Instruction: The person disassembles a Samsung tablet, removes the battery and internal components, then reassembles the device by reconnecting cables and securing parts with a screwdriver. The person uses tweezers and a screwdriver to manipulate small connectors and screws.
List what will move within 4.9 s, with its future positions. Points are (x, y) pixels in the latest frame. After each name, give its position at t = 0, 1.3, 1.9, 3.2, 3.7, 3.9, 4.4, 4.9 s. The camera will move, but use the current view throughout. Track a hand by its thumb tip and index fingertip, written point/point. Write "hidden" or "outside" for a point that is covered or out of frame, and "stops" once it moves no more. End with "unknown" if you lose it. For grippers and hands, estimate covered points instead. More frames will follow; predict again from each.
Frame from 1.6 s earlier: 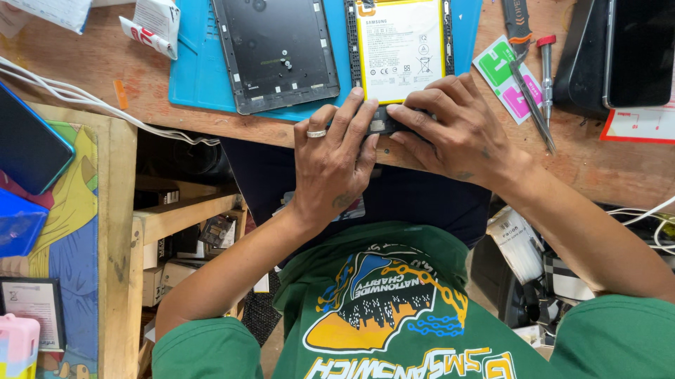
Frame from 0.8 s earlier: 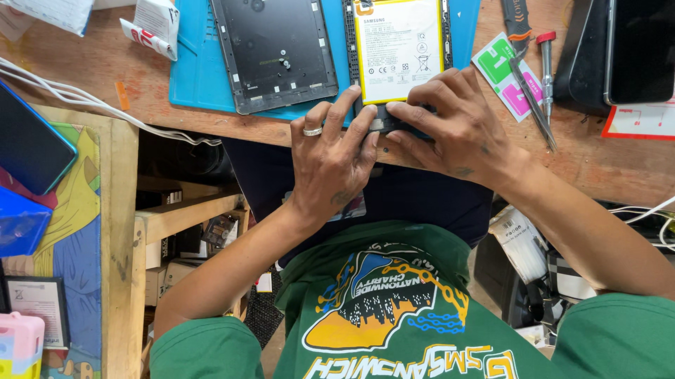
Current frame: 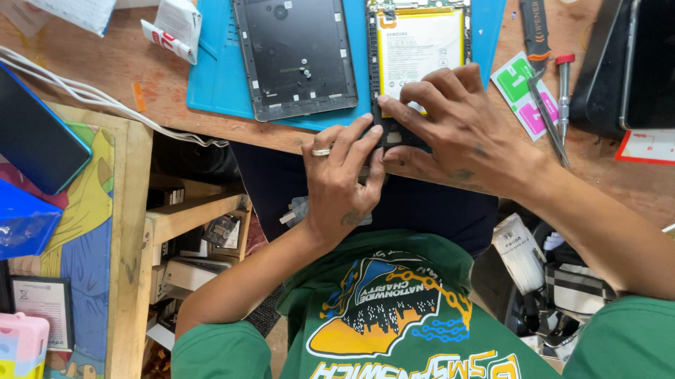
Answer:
black plastic speaker cover strip: (403, 135) (384, 136) (420, 133) (416, 132) (416, 132) (418, 132) (425, 132) (423, 134)
left hand: (379, 155)/(376, 130) (377, 152)/(374, 132) (380, 155)/(384, 133) (385, 155)/(394, 132) (386, 155)/(393, 132) (386, 155)/(395, 129) (399, 155)/(402, 124) (403, 155)/(405, 125)
right hand: (388, 163)/(385, 100) (391, 161)/(381, 112) (436, 155)/(435, 126) (434, 152)/(428, 132) (435, 154)/(431, 132) (429, 151)/(432, 129) (459, 152)/(467, 120) (452, 150)/(459, 127)

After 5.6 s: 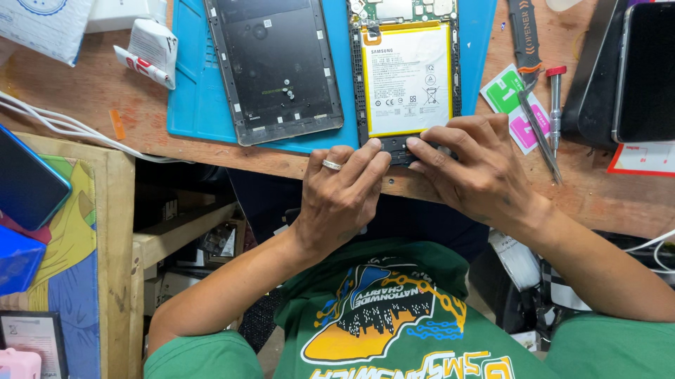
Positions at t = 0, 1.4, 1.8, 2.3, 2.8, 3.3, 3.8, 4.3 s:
opened Samsung tablet with yellow-edged battery: (406, 61) (411, 56) (440, 42) (451, 24) stops
black plastic speaker cover strip: (403, 149) (424, 145) (423, 151) (427, 129) (428, 126) (428, 127) (430, 126) (425, 130)
left hand: (379, 172)/(383, 153) (374, 134)/(392, 128) (379, 146)/(386, 123) (397, 124)/(396, 97) (401, 121)/(399, 93) (382, 101)/(399, 95) (386, 102)/(403, 95) (388, 105)/(400, 98)
right hand: (413, 168)/(411, 143) (474, 136)/(457, 105) (458, 147)/(468, 100) (431, 122)/(471, 75) (434, 117)/(468, 59) (434, 119)/(466, 61) (437, 114)/(472, 63) (427, 122)/(471, 72)

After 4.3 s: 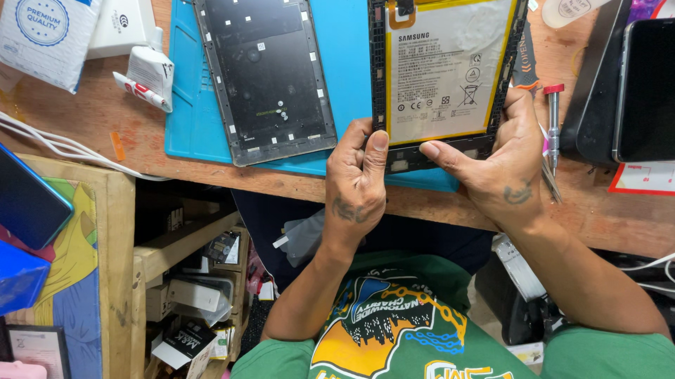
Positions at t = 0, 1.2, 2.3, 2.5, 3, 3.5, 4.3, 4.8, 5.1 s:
opened Samsung tablet with yellow-edged battery: (445, 52) (453, 55) (422, 57) (424, 60) (422, 63) (429, 60) (435, 61) stops
black plastic speaker cover strip: (424, 156) (429, 157) (431, 157) (426, 161) (425, 163) (430, 162) (425, 166) stops
left hand: (385, 133)/(398, 124) (397, 158)/(397, 123) (409, 154)/(393, 127) (407, 153)/(389, 130) (417, 152)/(387, 128) (413, 152)/(394, 126) (370, 144)/(386, 128) (382, 168)/(386, 124) (379, 165)/(387, 123)
right hand: (427, 147)/(471, 97) (430, 146)/(476, 102) (447, 144)/(461, 95) (462, 149)/(461, 100) (446, 154)/(455, 106) (448, 153)/(460, 101) (449, 156)/(464, 103) (457, 155)/(458, 101) (457, 156)/(458, 102)

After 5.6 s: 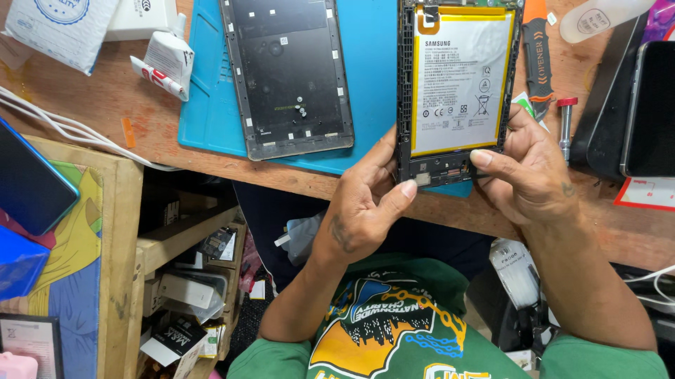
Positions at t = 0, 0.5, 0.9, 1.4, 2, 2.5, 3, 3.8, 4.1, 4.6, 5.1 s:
opened Samsung tablet with yellow-edged battery: (461, 63) (466, 63) (463, 62) (450, 64) (430, 64) (427, 61) (436, 53) (440, 58) (439, 58) (443, 62) (445, 63)
black plastic speaker cover strip: (447, 167) (445, 167) (447, 166) (442, 168) (424, 170) (426, 170) (430, 164) (434, 164) (435, 164) (443, 162) (445, 167)
left hand: (408, 183)/(411, 118) (416, 167)/(414, 123) (425, 163)/(412, 123) (428, 159)/(409, 126) (410, 158)/(394, 127) (411, 158)/(392, 124) (410, 163)/(397, 117) (415, 173)/(398, 115) (421, 173)/(399, 113) (426, 169)/(406, 115) (428, 176)/(406, 119)
right hand: (480, 154)/(481, 103) (471, 158)/(492, 105) (464, 161)/(489, 105) (457, 162)/(480, 109) (470, 166)/(461, 116) (476, 190)/(470, 112) (484, 182)/(471, 106) (452, 176)/(474, 102) (452, 173)/(479, 99) (463, 174)/(484, 94) (468, 179)/(488, 98)

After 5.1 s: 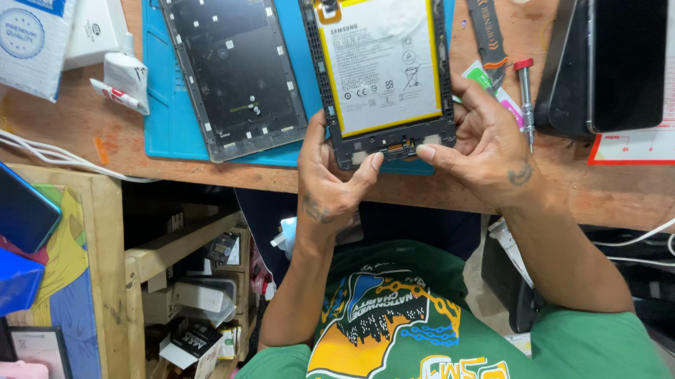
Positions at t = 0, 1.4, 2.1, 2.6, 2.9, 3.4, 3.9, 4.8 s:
opened Samsung tablet with yellow-edged battery: (377, 43) (370, 70) (370, 78) (369, 77) (372, 74) (369, 70) (367, 68) (369, 65)
black plastic speaker cover strip: (395, 144) (389, 154) (385, 158) (382, 158) (386, 156) (384, 151) (379, 151) (386, 150)
left hand: (379, 155)/(352, 103) (368, 162)/(352, 121) (373, 180)/(330, 111) (358, 178)/(317, 110) (360, 175)/(316, 113) (358, 171)/(318, 111) (358, 170)/(320, 111) (352, 173)/(317, 113)
right hand: (419, 153)/(427, 72) (417, 171)/(441, 103) (400, 175)/(391, 155) (395, 175)/(400, 154) (413, 172)/(416, 146) (414, 161)/(414, 147) (393, 165)/(387, 144) (376, 184)/(381, 138)

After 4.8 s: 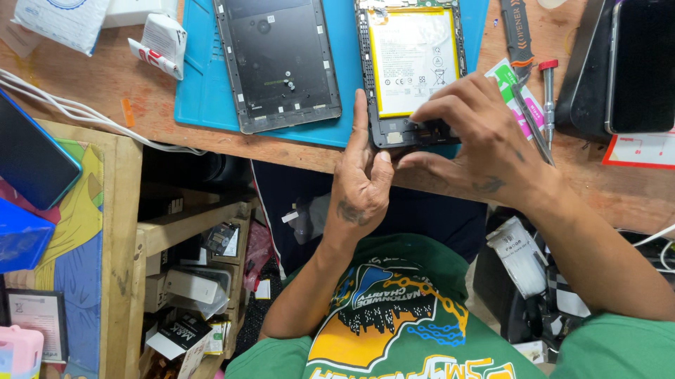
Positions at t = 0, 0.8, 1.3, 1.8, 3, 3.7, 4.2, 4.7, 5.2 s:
black plastic speaker cover strip: (421, 131) (417, 132) (415, 134) (418, 133) (415, 130) (414, 129) (418, 128) (406, 131) (414, 127)
right hand: (407, 165)/(418, 117) (403, 156)/(403, 117) (402, 158)/(400, 117) (461, 153)/(468, 104) (447, 151)/(457, 112) (449, 148)/(456, 112) (452, 156)/(444, 107) (463, 134)/(464, 118) (440, 160)/(447, 112)

